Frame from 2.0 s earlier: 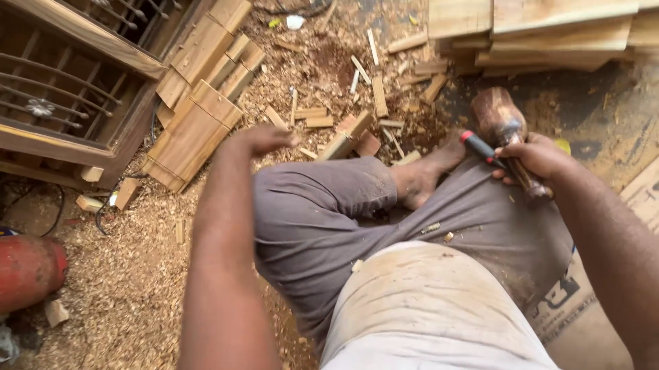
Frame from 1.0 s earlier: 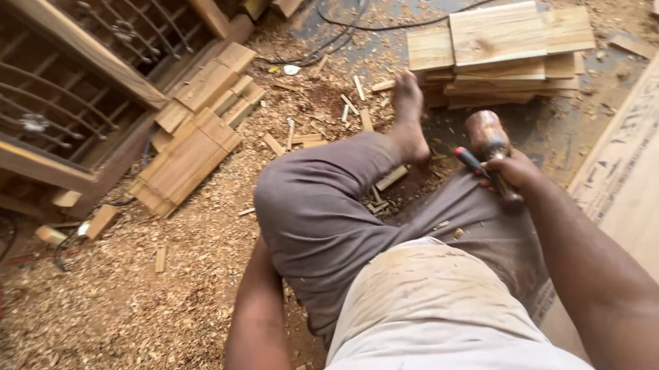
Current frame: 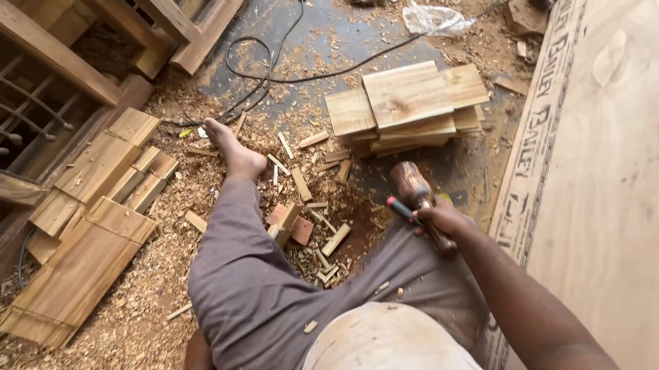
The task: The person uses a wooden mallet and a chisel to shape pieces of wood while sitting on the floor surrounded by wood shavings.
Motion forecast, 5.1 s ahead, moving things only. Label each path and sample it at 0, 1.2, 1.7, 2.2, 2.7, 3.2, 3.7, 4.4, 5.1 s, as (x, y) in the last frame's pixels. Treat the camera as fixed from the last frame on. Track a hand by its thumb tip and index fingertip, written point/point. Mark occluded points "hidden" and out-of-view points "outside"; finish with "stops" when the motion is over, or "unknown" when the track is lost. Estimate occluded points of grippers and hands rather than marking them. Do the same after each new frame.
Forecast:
wooden mallet: (419, 197) (428, 216) (432, 210) (433, 208) (429, 203) (345, 206) (320, 204) (293, 220) (289, 214)
chisel with red and black handle: (404, 211) (233, 201) (245, 206) (247, 221) (230, 218) (258, 233) (260, 228) (251, 238) (263, 232)
small notched wooden board: (283, 224) (265, 244) stops
left hand: (205, 116)/(207, 133) (221, 194)/(241, 184) (269, 205)/(260, 200) (276, 223)/(260, 225) (254, 210)/(246, 219) (287, 230)/(269, 237) (288, 226)/(271, 233) (275, 226)/(272, 230) (287, 227)/(271, 217)
right hand: (417, 214)/(418, 203) (426, 244)/(434, 220) (434, 233)/(433, 217) (436, 229)/(433, 214) (430, 230)/(434, 210) (351, 265)/(362, 201) (347, 256)/(349, 187) (328, 251)/(321, 232) (335, 239)/(312, 181)

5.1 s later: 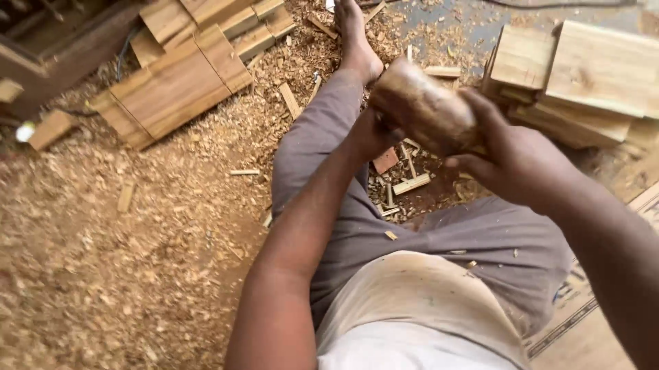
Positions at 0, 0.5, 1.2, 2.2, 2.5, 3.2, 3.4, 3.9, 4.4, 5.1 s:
wooden mallet: (435, 113) (446, 128) (522, 209) (552, 145) (486, 118) (514, 192) (508, 213) (507, 204) (597, 185) (513, 187)
chisel with red and black handle: (383, 119) (381, 128) (430, 86) (432, 93) (429, 102) (396, 74) (399, 88) (395, 96) (388, 126) (356, 72)
left hand: (407, 129)/(401, 110) (401, 134)/(397, 126) (446, 107)/(444, 85) (447, 116)/(445, 84) (445, 122)/(445, 96) (422, 92)/(413, 80) (424, 104)/(408, 97) (424, 107)/(402, 106) (413, 138)/(397, 136) (381, 69)/(370, 75)
right hand: (464, 162)/(482, 94) (461, 178)/(474, 113) (512, 229)/(523, 215) (542, 173)/(547, 167) (483, 160)/(512, 116) (502, 226)/(523, 193) (495, 240)/(518, 218) (495, 229)/(512, 209) (533, 171)/(570, 133) (507, 218)/(527, 181)

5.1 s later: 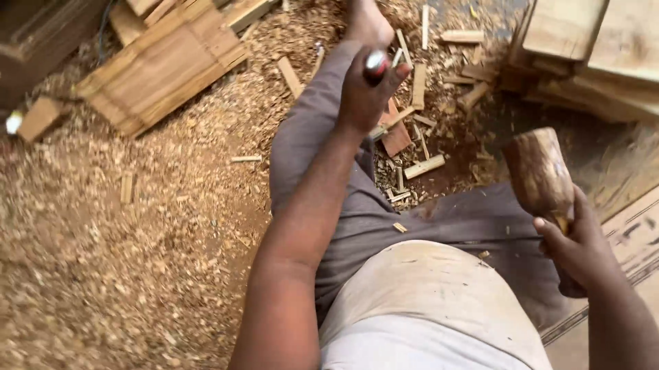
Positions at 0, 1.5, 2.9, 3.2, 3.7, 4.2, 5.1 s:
wooden mallet: (544, 190) (520, 125) (535, 213) (535, 209) (536, 210) (535, 204) (463, 117)
chisel with red and black handle: (375, 68) (430, 96) (394, 70) (397, 65) (402, 65) (403, 85) hidden
left hand: (403, 66)/(391, 71) (451, 114)/(442, 88) (426, 79)/(412, 75) (428, 74)/(418, 75) (432, 77)/(423, 77) (435, 95)/(431, 90) (422, 113)/(419, 106)
right hand: (535, 223)/(559, 183) (496, 166)/(548, 109) (522, 234)/(529, 218) (521, 230)/(527, 217) (523, 229)/(526, 218) (520, 224)/(531, 210) (460, 182)/(523, 90)

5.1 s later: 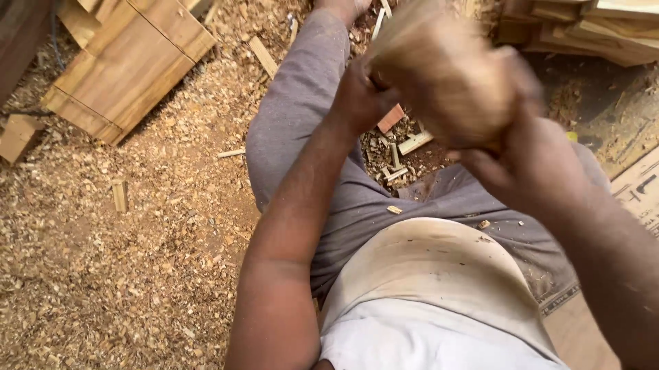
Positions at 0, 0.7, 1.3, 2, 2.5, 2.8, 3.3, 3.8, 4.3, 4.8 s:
wooden mallet: (448, 84) (437, 101) (453, 92) (513, 145) (538, 154) (540, 154) (550, 153) (588, 101) (621, 118) (492, 98)
chisel with red and black handle: hidden hidden (373, 110) (324, 89) (351, 88) (370, 77) (406, 67) (426, 71) (424, 69) (420, 76)
left hand: (408, 82)/(403, 74) (412, 97)/(412, 72) (397, 119)/(399, 108) (325, 56)/(330, 57) (368, 69)/(367, 62) (398, 89)/(385, 65) (434, 86)/(422, 57) (446, 95)/(442, 66) (448, 90)/(444, 60) (447, 96)/(445, 67)
right hand: (458, 155)/(510, 42) (449, 153)/(500, 51) (445, 169)/(504, 78) (506, 189)/(543, 138) (526, 181)/(537, 161) (529, 181)/(534, 167) (536, 182)/(558, 153) (501, 150)/(535, 89) (552, 143)/(600, 98) (499, 161)/(540, 95)

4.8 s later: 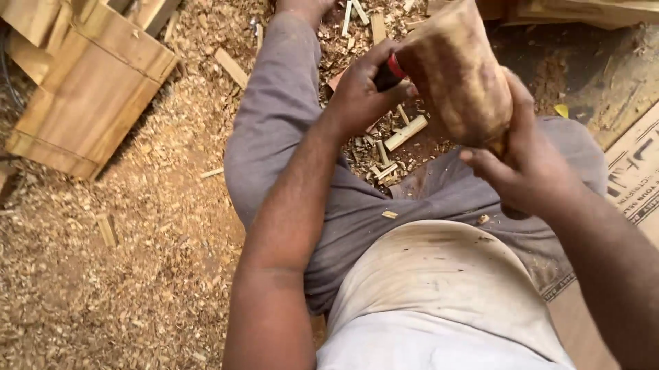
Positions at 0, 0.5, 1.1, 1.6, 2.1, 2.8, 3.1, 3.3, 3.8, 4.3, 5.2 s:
wooden mallet: (465, 87) (574, 96) (441, 95) (470, 103) (464, 118) (485, 128) (484, 127) (490, 132) stops
chisel with red and black handle: (389, 72) (359, 82) (359, 101) (386, 119) (441, 153) (457, 143) stops
small notched wooden board: (347, 115) (347, 115) (347, 115) (347, 115) (347, 115) (361, 139) (365, 141) (377, 139) (374, 124) (378, 123) (361, 119)
left hand: (420, 90)/(414, 59) (398, 93)/(375, 89) (381, 114)/(381, 99) (400, 118)/(400, 113) (210, 143)/(204, 138) outside outside outside outside outside (233, 137)/(218, 122)
right hand: (481, 151)/(514, 79) (555, 155)/(576, 106) (451, 167)/(483, 74) (458, 158)/(451, 132) (471, 166)/(491, 103) (483, 150)/(484, 131) (483, 150)/(483, 137) (485, 154)/(484, 141) (489, 150)/(487, 136) (491, 149)/(490, 132) (488, 153)/(490, 139)

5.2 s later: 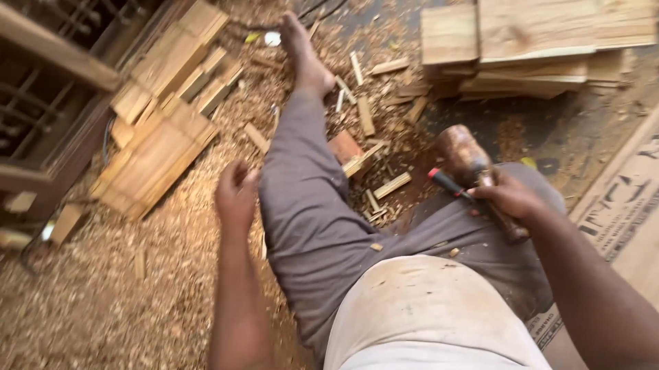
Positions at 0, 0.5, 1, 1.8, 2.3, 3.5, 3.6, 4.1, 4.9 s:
wooden mallet: (474, 171) (480, 169) (477, 146) (519, 135) (507, 128) (494, 174) (495, 177) (559, 187) (424, 147)
chisel with red and black handle: (449, 184) (453, 183) (410, 115) (401, 114) (398, 115) (374, 129) (373, 130) (374, 139) hidden
small notched wooden board: (362, 160) (368, 153) (345, 163) hidden hidden hidden hidden hidden hidden
left hand: (255, 172)/(243, 159) (369, 160)/(363, 142) (406, 128)/(413, 117) (413, 134)/(411, 114) (410, 133)/(411, 113) (399, 144)/(381, 136) (398, 146)/(380, 140) (402, 149)/(383, 146) (410, 150)/(400, 133)
right hand: (472, 191)/(474, 182) (475, 196)/(481, 171) (465, 195)/(488, 154) (484, 166)/(518, 123) (476, 166)/(481, 147) (488, 198)/(499, 165) (488, 200)/(497, 171) (523, 177)/(525, 149) (454, 205)/(457, 137)

